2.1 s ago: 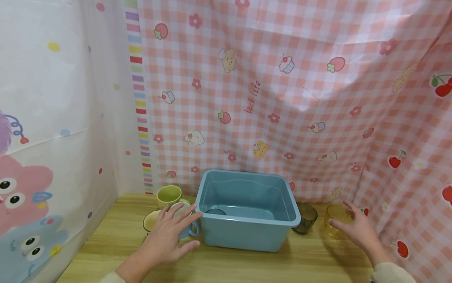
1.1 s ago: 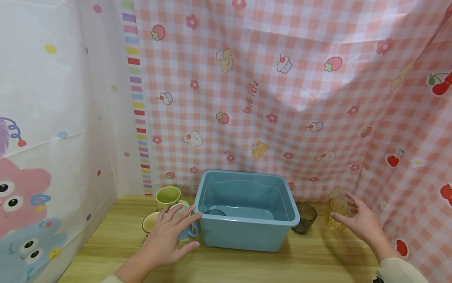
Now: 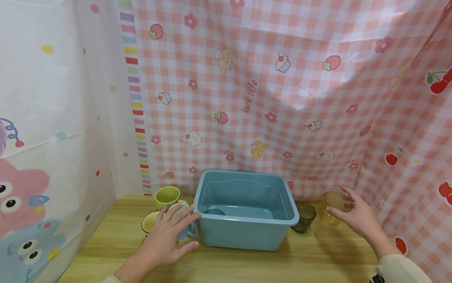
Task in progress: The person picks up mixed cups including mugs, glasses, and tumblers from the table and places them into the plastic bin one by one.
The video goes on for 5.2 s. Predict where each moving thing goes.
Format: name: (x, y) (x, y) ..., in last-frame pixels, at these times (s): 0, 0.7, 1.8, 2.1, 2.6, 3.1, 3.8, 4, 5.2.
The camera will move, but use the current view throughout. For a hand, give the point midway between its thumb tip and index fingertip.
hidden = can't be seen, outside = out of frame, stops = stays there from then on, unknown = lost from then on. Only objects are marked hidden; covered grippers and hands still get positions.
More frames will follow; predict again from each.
amber transparent tumbler: (333, 208) (329, 202) (322, 197) (320, 195) (315, 191) (311, 189) (307, 186) (305, 185) (297, 184)
right hand: (327, 193) (322, 188) (316, 182) (313, 181) (309, 178) (305, 176) (302, 173) (300, 173) (289, 172)

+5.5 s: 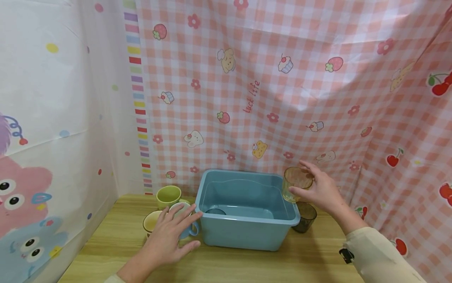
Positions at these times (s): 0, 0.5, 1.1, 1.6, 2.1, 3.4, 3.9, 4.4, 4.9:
amber transparent tumbler: (296, 184) (292, 184) (287, 184) (284, 185) (277, 187) (261, 186) (257, 186) (253, 187) (251, 188)
right hand: (290, 173) (287, 172) (280, 172) (278, 174) (271, 175) (258, 174) (253, 175) (250, 175) (248, 176)

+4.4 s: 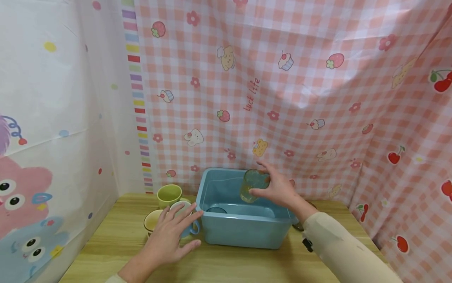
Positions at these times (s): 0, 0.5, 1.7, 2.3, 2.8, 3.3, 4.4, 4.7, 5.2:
amber transparent tumbler: (254, 186) (252, 186) (243, 190) (239, 192) (237, 195) (235, 196) (230, 202) stops
right hand: (250, 173) (249, 174) (240, 179) (237, 182) (234, 184) (232, 187) (226, 195) stops

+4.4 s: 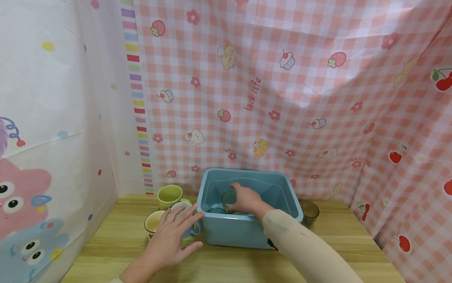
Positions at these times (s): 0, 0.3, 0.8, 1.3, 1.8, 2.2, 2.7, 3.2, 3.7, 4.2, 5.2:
amber transparent tumbler: (231, 202) (230, 203) (230, 204) (228, 204) (220, 202) stops
right hand: (227, 195) (227, 196) (229, 198) (229, 198) (224, 200) (226, 200) (235, 191) (240, 186) (253, 182) (267, 176) (297, 176)

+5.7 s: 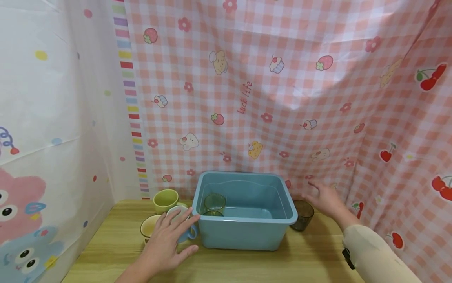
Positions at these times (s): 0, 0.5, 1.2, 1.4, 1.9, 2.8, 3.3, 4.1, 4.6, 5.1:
dark gray transparent tumbler: (302, 215) (302, 215) (304, 214) (303, 213) (303, 213) (302, 213) (302, 213) (308, 207) (314, 197) (318, 188)
right hand: (300, 186) (299, 193) (297, 200) (294, 201) (292, 203) (293, 204) (296, 202) (302, 192) (309, 184) (312, 174)

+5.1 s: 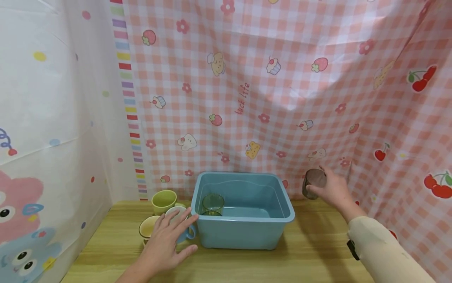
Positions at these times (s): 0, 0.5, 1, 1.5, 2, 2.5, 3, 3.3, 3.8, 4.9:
dark gray transparent tumbler: (314, 183) (310, 174) (301, 169) (292, 167) (281, 168) (272, 172) (267, 175) (263, 176) (256, 180) (248, 196)
right hand: (308, 174) (305, 165) (297, 162) (287, 160) (276, 162) (267, 165) (263, 168) (259, 169) (251, 172) (243, 184)

